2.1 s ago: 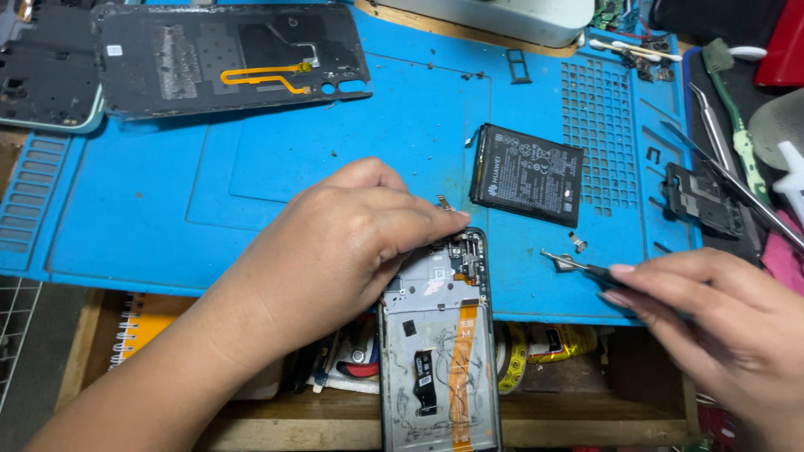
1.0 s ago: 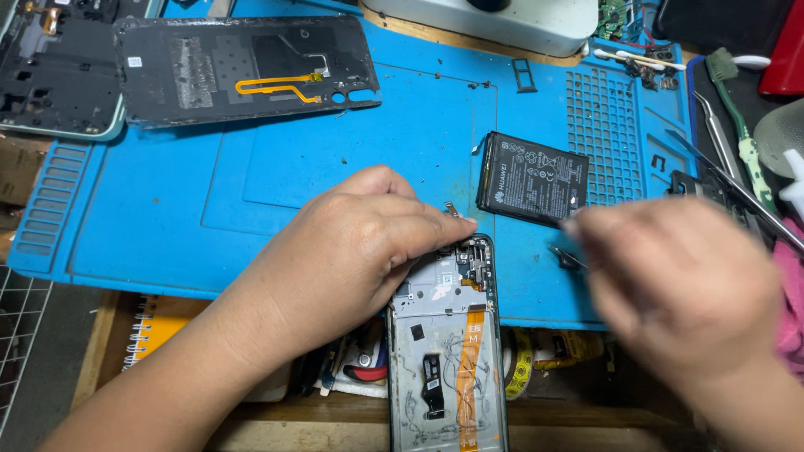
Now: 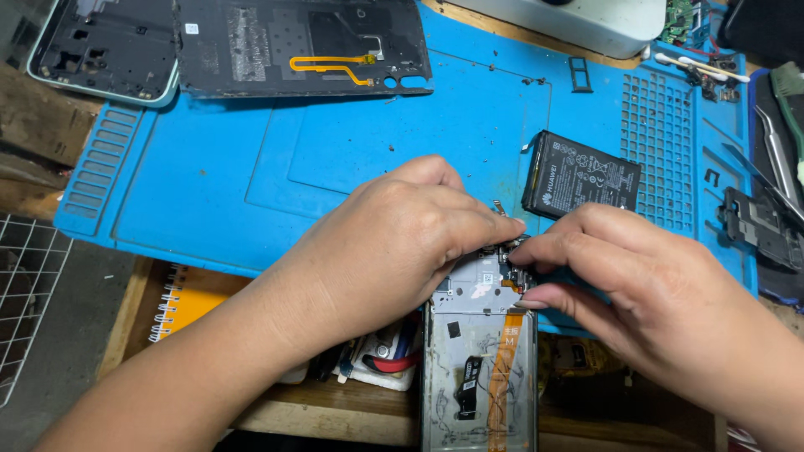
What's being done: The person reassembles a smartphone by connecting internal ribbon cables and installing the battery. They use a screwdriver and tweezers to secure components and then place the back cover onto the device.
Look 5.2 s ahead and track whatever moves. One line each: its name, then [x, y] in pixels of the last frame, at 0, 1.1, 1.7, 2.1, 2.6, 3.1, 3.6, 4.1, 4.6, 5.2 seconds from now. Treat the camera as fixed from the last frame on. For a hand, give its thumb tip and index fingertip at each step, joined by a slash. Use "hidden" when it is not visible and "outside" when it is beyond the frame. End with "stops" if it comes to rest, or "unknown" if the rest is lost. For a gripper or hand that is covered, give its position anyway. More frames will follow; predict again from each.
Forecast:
left hand: [469, 250]/[519, 230] [468, 254]/[519, 234] [472, 247]/[523, 223] [474, 266]/[489, 266] [476, 258]/[524, 247] [478, 271]/[501, 263] [478, 263]/[514, 245] [476, 256]/[527, 225] [483, 259]/[543, 238] [476, 260]/[515, 231]
right hand: [533, 307]/[527, 259] [565, 325]/[522, 274] [590, 324]/[526, 268] [589, 321]/[527, 267] [591, 316]/[526, 268] [593, 313]/[524, 267] [586, 312]/[523, 268] [581, 312]/[516, 263] [564, 297]/[519, 260] [583, 302]/[527, 247]

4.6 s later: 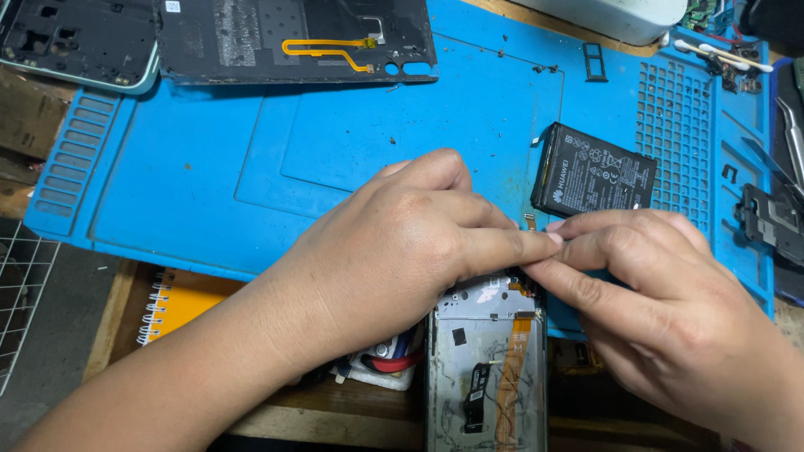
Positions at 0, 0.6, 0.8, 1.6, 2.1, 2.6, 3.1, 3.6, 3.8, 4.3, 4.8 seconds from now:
small metal part with flex tab: hidden hidden hidden [666, 251] [666, 251] [645, 255] [647, 255] [650, 254] [658, 256] [660, 246] hidden
opened smartphone chassis with orange ribbon cable: [486, 353] [483, 352] [484, 353] [499, 346] [501, 346] [490, 358] [485, 354] [492, 349] [491, 349] [494, 349] [488, 354]
left hand: [494, 265]/[560, 245] [486, 266]/[528, 235] [484, 266]/[529, 236] [476, 255]/[537, 229] [474, 253]/[540, 227] [482, 267]/[534, 240] stops
right hand: [575, 304]/[531, 266] [596, 310]/[541, 253] [629, 305]/[577, 247] [803, 236]/outside [692, 330]/[691, 290] [669, 281]/[657, 254] [664, 268]/[667, 251] [664, 270]/[667, 250] [676, 265]/[678, 249] [686, 256]/[679, 233] [680, 260]/[689, 248]

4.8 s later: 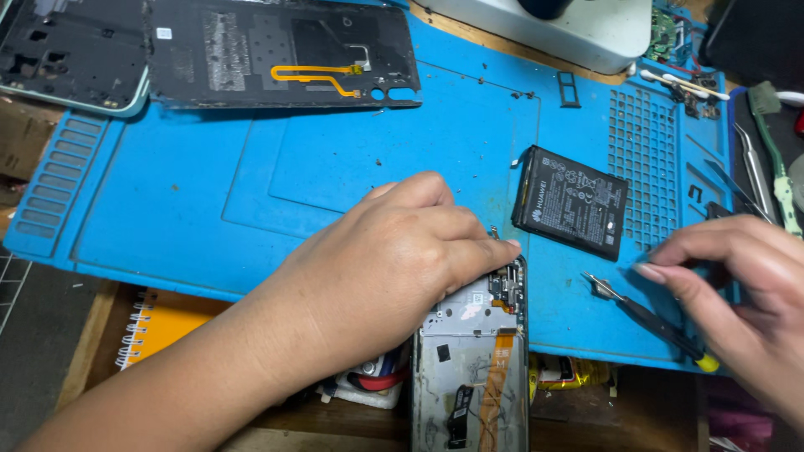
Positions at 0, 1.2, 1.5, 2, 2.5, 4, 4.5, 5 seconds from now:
right hand: [652, 272]/[660, 261] [539, 325]/[526, 286] [519, 328]/[511, 295] [537, 349]/[500, 296] [602, 334]/[575, 292] [538, 313]/[535, 286] [513, 322]/[514, 295] [515, 341]/[504, 297]

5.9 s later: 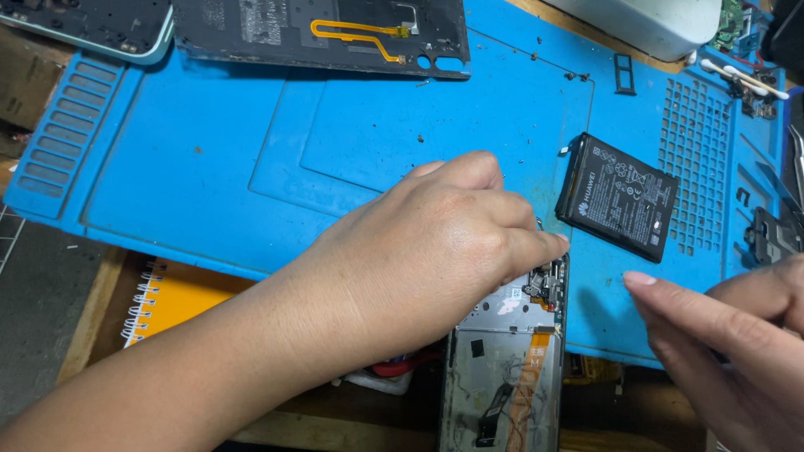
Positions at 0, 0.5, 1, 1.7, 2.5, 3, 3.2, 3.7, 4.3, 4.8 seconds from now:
small metal part with flex tab: [534, 286] [534, 286] [534, 286] [534, 286] [536, 286] [562, 298] [610, 285] [602, 295] [598, 288] [593, 297]
left hand: [510, 275]/[557, 244] [514, 281]/[553, 254] [511, 277]/[555, 248] [515, 281]/[560, 252] [515, 279]/[560, 254] [509, 276]/[555, 251] [502, 274]/[556, 252] [505, 272]/[566, 254] stops
right hand: [657, 327]/[641, 280] [575, 329]/[566, 286] [577, 332]/[556, 295] [558, 341]/[562, 293] [543, 318]/[544, 287] [578, 323]/[578, 302] [619, 311]/[634, 279] [619, 317]/[631, 288] [604, 331]/[596, 296] [609, 321]/[616, 297]

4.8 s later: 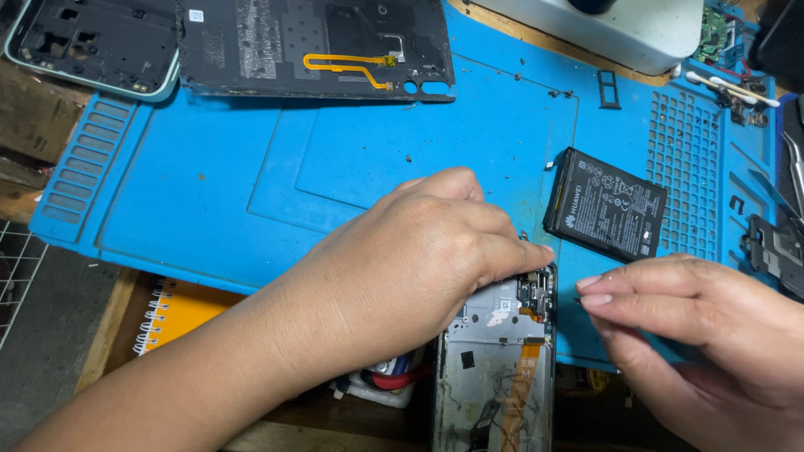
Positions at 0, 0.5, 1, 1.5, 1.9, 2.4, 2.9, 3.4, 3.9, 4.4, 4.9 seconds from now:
black screwdriver with yellow cap: [667, 326] [667, 326] [667, 326] [667, 326] [667, 326] [667, 326] [667, 326] [667, 326] [667, 326] [688, 333] [778, 338]
small metal part with flex tab: [579, 299] [596, 285] [587, 282] [579, 280] [576, 273] [576, 271] [569, 278] [715, 220] [678, 195] [669, 205] [669, 205]
left hand: [487, 274]/[546, 258] [488, 276]/[549, 260] [480, 272]/[552, 258] [478, 270]/[556, 257] [478, 273]/[556, 257] [477, 270]/[553, 257] [483, 270]/[550, 258] [467, 275]/[550, 261] [486, 278]/[558, 261] [480, 273]/[554, 260] [472, 276]/[550, 264]
right hand: [599, 322]/[600, 298] [611, 304]/[616, 280] [613, 288]/[621, 268] [604, 289]/[605, 266] [604, 288]/[608, 256] [601, 289]/[608, 254] [598, 298]/[598, 270] [732, 261]/[749, 237] [732, 233]/[715, 203] [722, 376]/[721, 334] [747, 338]/[759, 310]

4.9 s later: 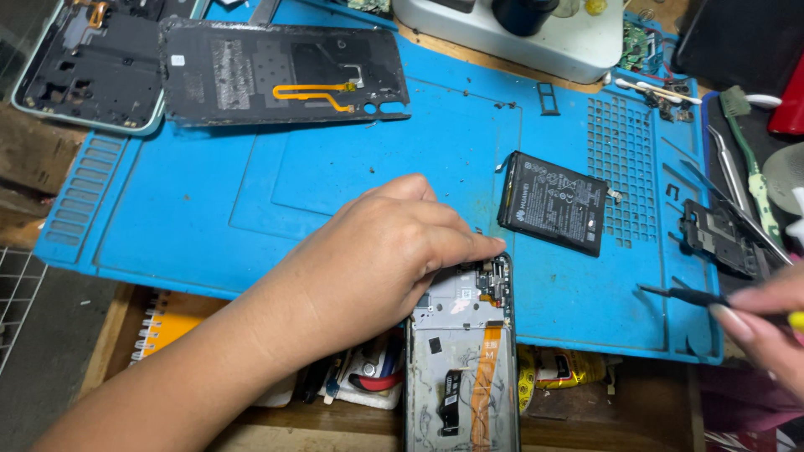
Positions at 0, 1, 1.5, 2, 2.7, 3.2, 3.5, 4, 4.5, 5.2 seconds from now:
black screwdriver with yellow cap: [716, 301] [743, 168] [607, 225] [555, 227] [550, 228] [552, 232] [561, 237] [585, 255] [572, 283] [625, 415]
opened smartphone chassis with orange ribbon cable: [464, 360] [470, 354] [462, 356] [455, 355] [454, 354] [454, 355] [455, 356] [457, 359] [462, 364] [484, 395]
left hand: [433, 266]/[499, 249] [444, 271]/[502, 247] [433, 266]/[497, 249] [438, 266]/[492, 248] [441, 267]/[492, 251] [440, 267]/[493, 251] [441, 267]/[492, 251] [443, 267]/[497, 252] [443, 269]/[498, 255] [465, 304]/[529, 296]
right hand: [695, 307]/[702, 280] [685, 189]/[789, 141] [617, 233]/[657, 183] [597, 234]/[628, 192] [592, 237]/[624, 198] [589, 244]/[634, 185] [594, 248]/[644, 191] [604, 264]/[665, 206] [559, 293]/[581, 223] [563, 322]/[619, 274]

